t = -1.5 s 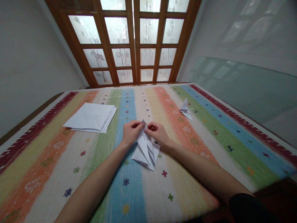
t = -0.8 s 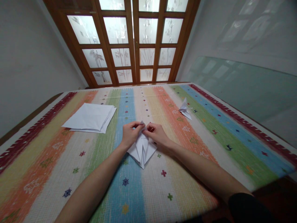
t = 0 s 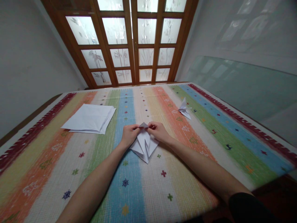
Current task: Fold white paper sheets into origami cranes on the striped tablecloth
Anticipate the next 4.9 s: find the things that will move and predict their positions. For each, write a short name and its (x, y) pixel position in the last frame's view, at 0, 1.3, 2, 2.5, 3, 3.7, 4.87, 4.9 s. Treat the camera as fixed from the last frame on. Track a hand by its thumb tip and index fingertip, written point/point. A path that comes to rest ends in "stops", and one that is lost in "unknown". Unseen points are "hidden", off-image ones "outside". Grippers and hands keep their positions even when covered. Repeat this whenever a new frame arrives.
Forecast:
left hand: (142, 128)/(144, 129) (144, 130)/(141, 135) (144, 128)/(142, 132) (144, 129)/(141, 135) (145, 128)/(144, 129) (142, 124)/(140, 128) (142, 124)/(141, 125) (143, 124)/(142, 125)
right hand: (146, 129)/(146, 131) (146, 129)/(147, 131) (146, 130)/(147, 130) (145, 128)/(148, 130) (143, 130)/(147, 132) (143, 137)/(146, 137) (147, 128)/(148, 128) (147, 127)/(148, 127)

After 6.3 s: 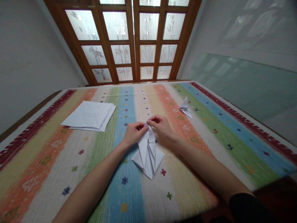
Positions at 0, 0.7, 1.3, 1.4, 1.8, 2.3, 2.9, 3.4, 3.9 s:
partly folded white origami paper: (148, 154) (145, 148) (141, 146) (141, 146) (144, 141) (143, 139) (143, 142) (144, 141) (145, 143)
left hand: (148, 127)/(148, 128) (145, 123)/(145, 125) (144, 124)/(143, 125) (143, 123)/(143, 125) (143, 122)/(143, 123) (146, 132)/(146, 126) (144, 135)/(146, 133) (141, 136)/(146, 136) (146, 162)/(145, 133)
right hand: (147, 122)/(149, 123) (144, 127)/(146, 127) (144, 130)/(145, 131) (143, 133)/(145, 132) (146, 131)/(147, 131) (148, 130)/(147, 131) (149, 140)/(148, 141) (147, 155)/(143, 152) (151, 157)/(147, 154)

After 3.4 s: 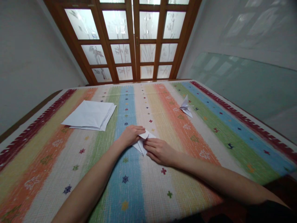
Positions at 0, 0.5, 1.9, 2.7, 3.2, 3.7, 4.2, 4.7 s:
partly folded white origami paper: (144, 141) (145, 142) (142, 142) (149, 130) (150, 129) (150, 129) (149, 129) (147, 129)
left hand: (141, 136)/(146, 135) (146, 161)/(146, 132) (142, 147)/(138, 124) (148, 142)/(142, 126) (153, 143)/(146, 124) (151, 142)/(146, 123) (149, 138)/(145, 122) (146, 133)/(143, 122)
right hand: (147, 154)/(144, 151) (151, 156)/(147, 153) (145, 141)/(147, 135) (154, 131)/(152, 120) (161, 126)/(156, 119) (158, 127)/(156, 120) (155, 128)/(155, 126) (158, 134)/(151, 137)

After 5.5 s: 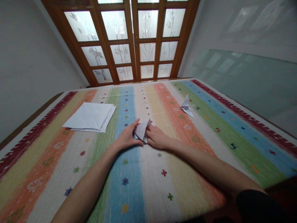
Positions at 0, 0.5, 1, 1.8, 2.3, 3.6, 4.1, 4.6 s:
partly folded white origami paper: (142, 131) (145, 129) (146, 130) (145, 128) (147, 138) (141, 154) (147, 155) (145, 156)
left hand: (143, 144)/(139, 119) (142, 135)/(140, 119) (139, 135)/(141, 121) (140, 128)/(140, 121) (141, 127)/(141, 133) (145, 128)/(142, 136) stops
right hand: (145, 138)/(142, 134) (150, 143)/(147, 136) (149, 138)/(152, 140) (148, 138)/(150, 137) (149, 129)/(149, 119) (146, 124)/(146, 125) (147, 122)/(144, 123) (146, 123)/(146, 126)

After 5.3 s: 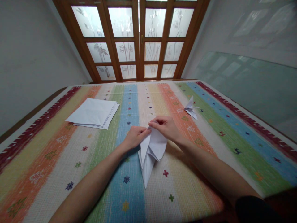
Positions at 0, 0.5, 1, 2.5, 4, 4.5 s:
partly folded white origami paper: (151, 151) (157, 140) (153, 130) (152, 125) (152, 126) (149, 148)
left hand: (150, 130)/(141, 138) (151, 132)/(145, 140) (153, 141)/(152, 127) (145, 134)/(145, 135) (147, 137)/(148, 137) (147, 124)/(146, 129)
right hand: (149, 123)/(150, 126) (152, 118)/(153, 123) (154, 118)/(152, 118) (151, 132)/(151, 132) (156, 125)/(154, 120) (147, 137)/(147, 137)

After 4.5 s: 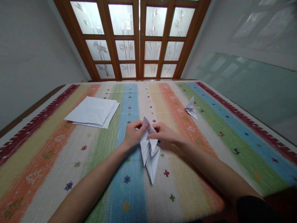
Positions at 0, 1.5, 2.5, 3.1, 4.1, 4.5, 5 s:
partly folded white origami paper: (150, 147) (147, 156) (152, 157) (147, 161) (152, 139) (151, 135) (153, 138)
left hand: (148, 124)/(147, 128) (149, 125)/(149, 128) (149, 126)/(149, 127) (147, 124)/(147, 128) (145, 123)/(145, 126) (146, 129)/(147, 127) (150, 143)/(152, 130)
right hand: (148, 137)/(148, 137) (149, 125)/(152, 128) (147, 128)/(151, 129) (145, 132)/(149, 134) (150, 127)/(153, 128) (153, 131)/(151, 130) (155, 132)/(152, 135)

